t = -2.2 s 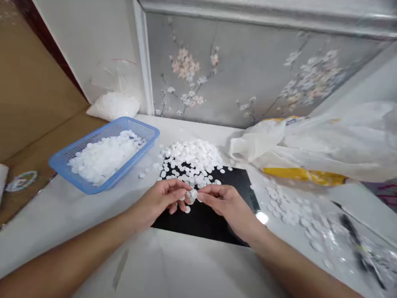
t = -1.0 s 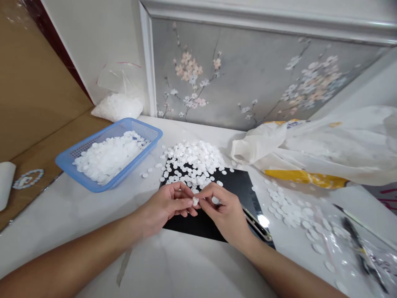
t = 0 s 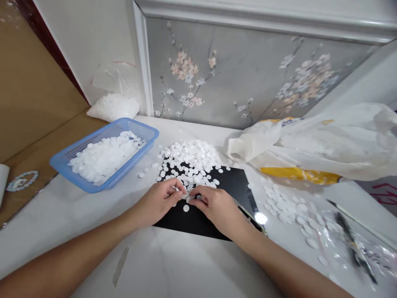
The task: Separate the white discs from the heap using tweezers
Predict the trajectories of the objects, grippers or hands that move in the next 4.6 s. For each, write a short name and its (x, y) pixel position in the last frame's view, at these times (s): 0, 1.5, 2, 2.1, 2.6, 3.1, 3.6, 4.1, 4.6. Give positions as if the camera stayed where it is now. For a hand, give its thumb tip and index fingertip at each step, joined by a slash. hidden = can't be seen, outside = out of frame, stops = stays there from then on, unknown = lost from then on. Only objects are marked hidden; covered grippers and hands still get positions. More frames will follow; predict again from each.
small handful of white discs: (187, 196) (179, 191) (185, 195) (185, 195) (183, 191) (189, 202) (188, 197) (172, 188) (165, 192)
left hand: (184, 191)/(185, 197) (183, 189)/(175, 197) (182, 196)/(186, 196) (182, 196)/(185, 196) (187, 188)/(179, 195) (187, 200)/(182, 206) (181, 195)/(184, 205) (175, 182)/(179, 179) (176, 177)/(174, 192)
right hand: (192, 199)/(191, 201) (201, 197)/(201, 201) (197, 192)/(191, 190) (196, 192)/(192, 193) (201, 186)/(206, 189) (190, 193)/(193, 205) (189, 196)/(188, 194) (207, 179)/(210, 189) (198, 177)/(192, 183)

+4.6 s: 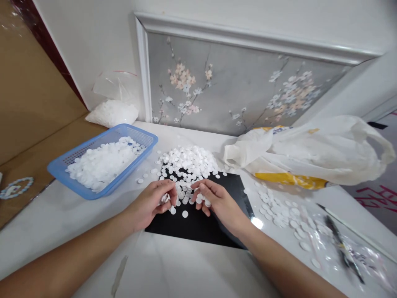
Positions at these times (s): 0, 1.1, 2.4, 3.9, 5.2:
left hand: (177, 182)/(175, 197) (145, 153)/(132, 176) (185, 207)/(185, 212) (192, 208)/(190, 207) (183, 204)/(183, 211)
right hand: (198, 182)/(192, 189) (182, 204)/(180, 208) (197, 212)/(199, 212) (191, 206)/(196, 209) (197, 202)/(198, 208)

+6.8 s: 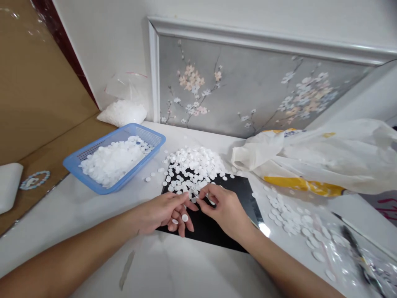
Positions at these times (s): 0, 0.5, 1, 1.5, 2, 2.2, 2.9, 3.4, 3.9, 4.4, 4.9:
small bunch of white discs: (184, 217) (187, 208) (182, 205) hidden hidden hidden hidden hidden hidden hidden hidden
left hand: (194, 191)/(196, 211) (192, 192)/(195, 207) (191, 200)/(192, 202) (180, 177)/(176, 195) (179, 201)/(182, 203) (180, 202)/(183, 202) (178, 202)/(180, 200) (192, 204)/(184, 207) (193, 200)/(187, 206) (196, 204)/(187, 210) (197, 202)/(186, 209)
right hand: (201, 199)/(201, 201) (195, 212)/(193, 216) (205, 193)/(201, 197) (204, 197)/(202, 201) (201, 202)/(199, 205) (198, 208)/(195, 206) (202, 199)/(195, 203) (192, 209)/(191, 206) (192, 209)/(193, 212) (192, 205)/(196, 216) (193, 201)/(195, 210)

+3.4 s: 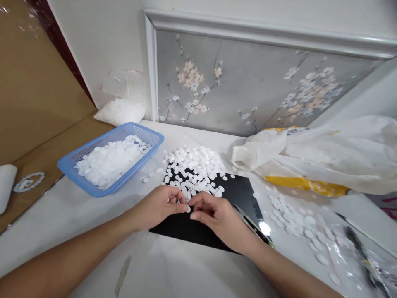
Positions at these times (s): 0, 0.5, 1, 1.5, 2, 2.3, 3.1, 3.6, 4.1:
white disc: (188, 209) (190, 213) (191, 214) (192, 217) hidden hidden hidden hidden hidden
left hand: (191, 206)/(183, 209) (192, 202)/(186, 208) (195, 207)/(185, 213) (196, 204)/(185, 212) (178, 188)/(183, 194) (179, 191)/(182, 195) (182, 207)/(183, 206) (181, 195)/(183, 194) (182, 206)/(181, 204)
right hand: (191, 212)/(190, 208) (191, 212)/(192, 214) (191, 208)/(195, 218) (192, 204)/(194, 212) (292, 210)/(306, 218) (225, 209)/(223, 215) (197, 200)/(195, 203) (189, 203)/(189, 208) (213, 186)/(217, 195)

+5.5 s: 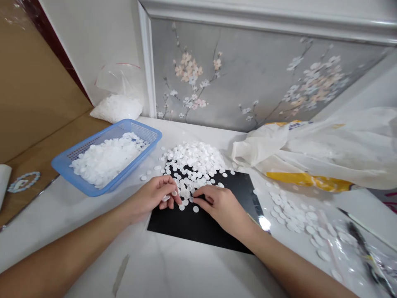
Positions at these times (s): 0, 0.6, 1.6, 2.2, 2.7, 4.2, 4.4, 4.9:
metal tweezers: hidden hidden (249, 211) (229, 210) (223, 217) (220, 222) (220, 222) (242, 224)
white disc: hidden hidden (196, 208) (205, 205) (209, 211) (213, 220) (213, 220) (231, 243)
left hand: (179, 186)/(175, 194) (179, 194)/(185, 198) (197, 208)/(194, 207) (213, 204)/(205, 208) (214, 211)/(209, 216) (218, 217)/(213, 222) (218, 217)/(213, 223) (234, 247)/(230, 254)
right hand: (196, 198)/(193, 199) (205, 185)/(198, 187) (240, 209)/(237, 213) (232, 213)/(217, 193) (229, 221)/(216, 198) (225, 223)/(210, 208) (226, 222)/(211, 210) (223, 222)/(228, 229)

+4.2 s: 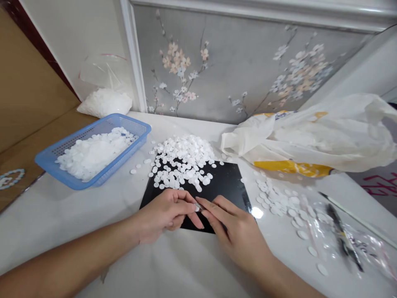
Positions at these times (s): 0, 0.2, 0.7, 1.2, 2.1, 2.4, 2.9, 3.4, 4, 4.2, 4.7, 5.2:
metal tweezers: (203, 209) (204, 209) (221, 210) (230, 210) (195, 193) (203, 193) (199, 195) (195, 193) (190, 191) stops
white disc: (197, 208) (197, 208) (212, 227) hidden hidden hidden hidden hidden hidden hidden hidden hidden
left hand: (201, 205)/(196, 210) (201, 205)/(196, 211) (214, 231)/(210, 238) (107, 135)/(107, 139) (175, 195)/(174, 199) (174, 186)/(177, 189) (180, 192)/(183, 192) (189, 189)/(186, 189) (186, 188)/(187, 190) stops
right hand: (208, 211)/(196, 198) (209, 209)/(197, 200) (204, 209)/(210, 216) (214, 204)/(209, 206) (191, 196)/(189, 201) (193, 193)/(193, 197) (189, 196)/(191, 200) unknown

